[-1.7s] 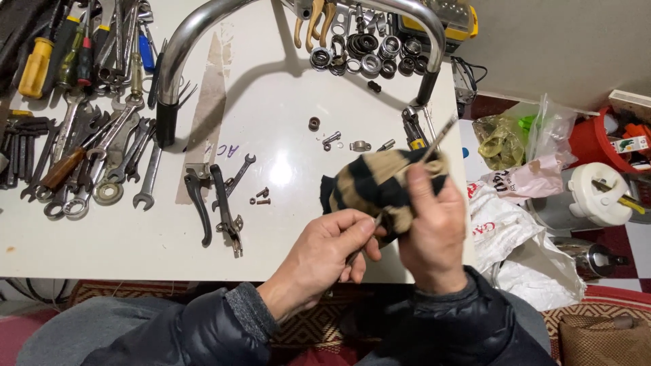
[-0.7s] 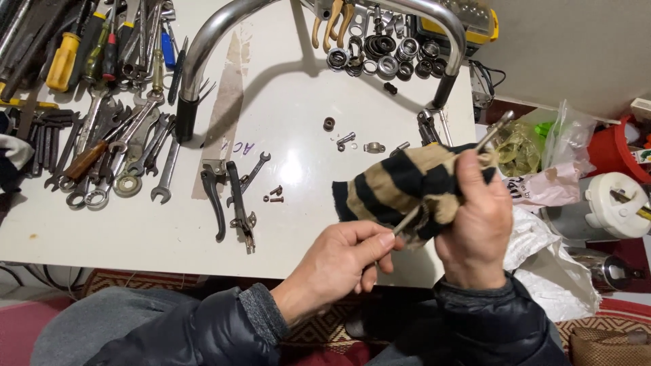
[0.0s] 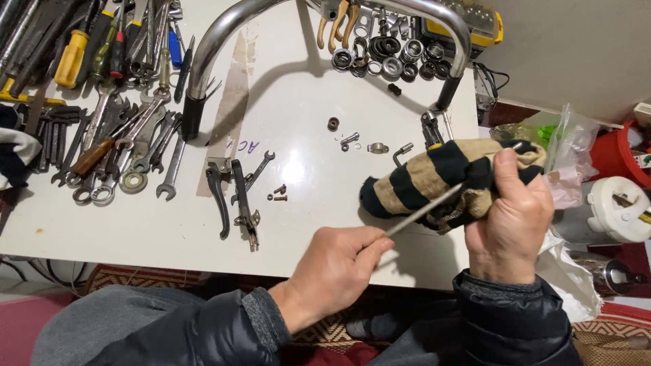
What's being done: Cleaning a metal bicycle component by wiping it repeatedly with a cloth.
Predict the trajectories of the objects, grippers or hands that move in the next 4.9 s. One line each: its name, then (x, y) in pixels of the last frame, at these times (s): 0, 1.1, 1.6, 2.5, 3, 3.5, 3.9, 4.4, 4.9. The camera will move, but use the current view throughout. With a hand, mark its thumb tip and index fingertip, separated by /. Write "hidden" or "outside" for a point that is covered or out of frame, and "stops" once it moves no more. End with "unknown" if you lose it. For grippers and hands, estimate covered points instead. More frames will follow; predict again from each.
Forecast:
black and tan striped cloth: (448, 178) (444, 179) (432, 170) (406, 190) (374, 227) (336, 234) (363, 234) (394, 201) (400, 197)
long steel stem bolt: (439, 200) (428, 197) (445, 192) (449, 175) (382, 187) (324, 170) (333, 171) (357, 185) (377, 199)
left hand: (390, 243)/(388, 261) (377, 233)/(366, 232) (386, 240)/(390, 267) (394, 224)/(396, 224) (383, 182)/(377, 177) (334, 144)/(324, 163) (328, 150)/(349, 150) (359, 190)/(374, 180) (368, 214)/(374, 195)
right hand: (509, 150)/(500, 151) (502, 150)/(499, 150) (542, 147)/(495, 127) (441, 167)/(429, 172) (378, 205)/(372, 210) (338, 248)/(338, 248) (375, 214)/(368, 212) (395, 219)/(397, 182) (407, 193)/(407, 170)

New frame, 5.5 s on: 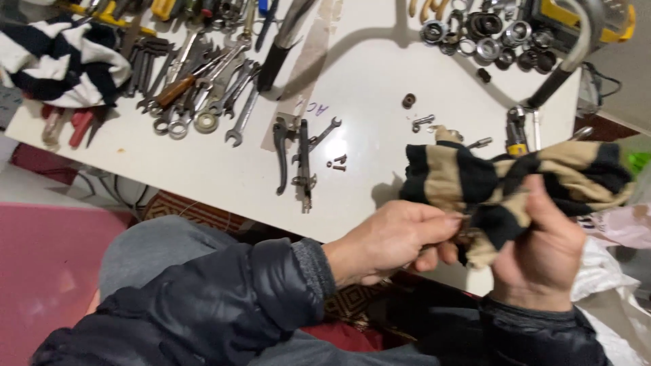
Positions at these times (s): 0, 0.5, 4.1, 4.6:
black and tan striped cloth: (506, 185) (499, 189) hidden (445, 197)
long steel stem bolt: (470, 216) (455, 217) hidden (423, 236)
left hand: (459, 224)/(464, 241) (445, 239)/(441, 240) (158, 305)/(158, 300) (133, 203)/(131, 185)
right hand: (532, 176)/(521, 151) (543, 168)/(545, 148) unknown

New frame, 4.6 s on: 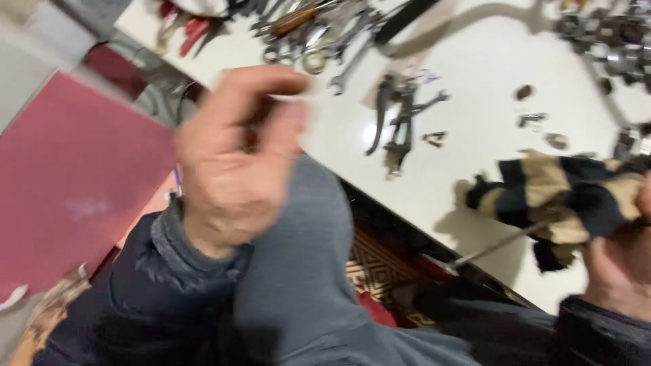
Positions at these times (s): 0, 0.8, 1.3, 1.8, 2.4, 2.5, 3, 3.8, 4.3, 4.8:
black and tan striped cloth: (565, 200) (650, 203) outside outside outside outside outside outside outside (561, 210)
long steel stem bolt: (521, 235) (591, 249) (616, 271) (622, 257) (630, 241) (615, 238) (640, 234) (636, 231) outside (608, 122)
left hand: (303, 112)/(305, 92) (521, 264)/(509, 263) (546, 287)/(536, 287) (548, 256)/(533, 252) (572, 258)/(561, 262) (567, 251)/(561, 257) (591, 249)/(575, 251) (584, 221)/(575, 251) (544, 198)/(555, 200) (503, 160)/(503, 154)
right hand: outside/(636, 147) outside outside outside outside outside outside outside outside (542, 228)/(580, 196)

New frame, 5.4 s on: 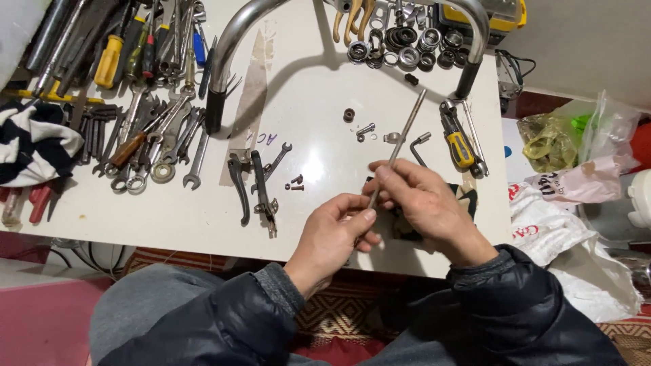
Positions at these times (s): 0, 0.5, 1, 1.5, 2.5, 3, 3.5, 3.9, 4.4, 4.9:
black and tan striped cloth: (412, 222) (393, 202) (400, 207) (406, 204) (448, 169) (425, 196) stops
long steel stem bolt: (391, 163) (342, 166) (351, 152) stops
small dark cone nut: (348, 115) (348, 115) (348, 115) (348, 115) (394, 115) (398, 142) (404, 177) (415, 177) hidden hidden
left hand: (371, 210)/(370, 203) (353, 185)/(338, 181) (349, 185)/(331, 174) (344, 128)/(340, 118) (393, 123)/(393, 106) (407, 184)/(416, 165) (402, 182)/(410, 160) (410, 179)/(416, 157) (407, 189)/(411, 170) (404, 182)/(417, 167)
right hand: (381, 170)/(367, 169) (400, 219)/(398, 197) (403, 211)/(404, 200) (406, 207)/(402, 191) (448, 160)/(455, 167) (420, 184)/(418, 172) (416, 174)/(419, 160) (429, 166)/(423, 154) (423, 172)/(421, 164) (423, 171)/(427, 167)

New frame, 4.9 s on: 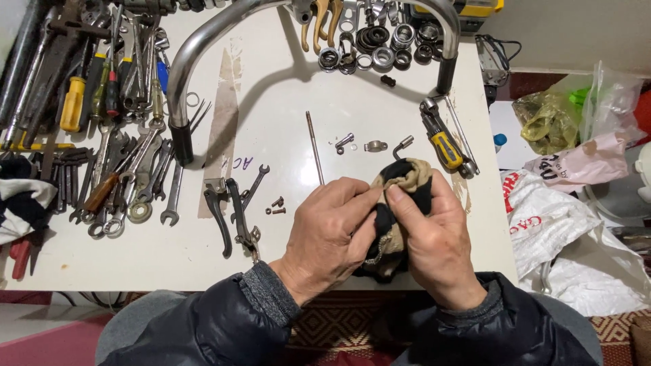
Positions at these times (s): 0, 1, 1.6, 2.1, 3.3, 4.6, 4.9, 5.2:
left hand: (373, 206)/(385, 188) (376, 207)/(380, 178) (367, 205)/(374, 181) (370, 204)/(372, 187) (367, 204)/(370, 186) (372, 206)/(376, 190) (366, 204)/(371, 189) (371, 210)/(377, 190)
right hand: (393, 190)/(398, 185) (389, 197)/(394, 196) (383, 201)/(380, 188) (395, 197)/(399, 163) (400, 182)/(392, 180) (387, 197)/(389, 193) (384, 202)/(385, 187) (392, 198)/(389, 187)

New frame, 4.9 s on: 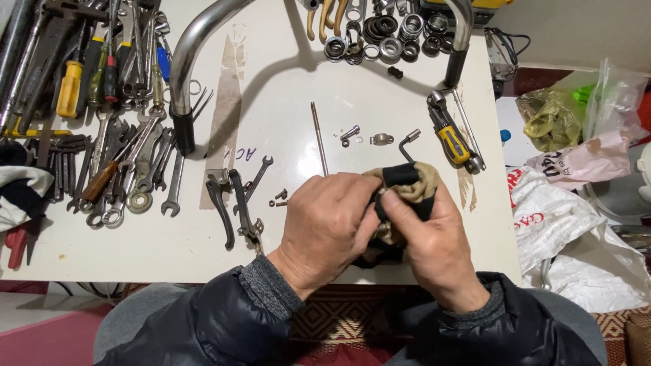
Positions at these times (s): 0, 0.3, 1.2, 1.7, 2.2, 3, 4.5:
black and tan striped cloth: (397, 211) (399, 213) (400, 216) (400, 214) (395, 201) (393, 205) (383, 206)
left hand: (373, 196)/(378, 181) (378, 202)/(384, 182) (388, 209)/(386, 189) (386, 210)/(385, 193) (378, 194)/(374, 181) (372, 193)/(378, 198) (371, 183)/(369, 207)
right hand: (391, 194)/(392, 179) (398, 191)/(396, 180) (403, 187)/(402, 183) (400, 190)/(398, 186) (392, 191)/(395, 177) (386, 207)/(383, 184) (386, 208)/(382, 185)

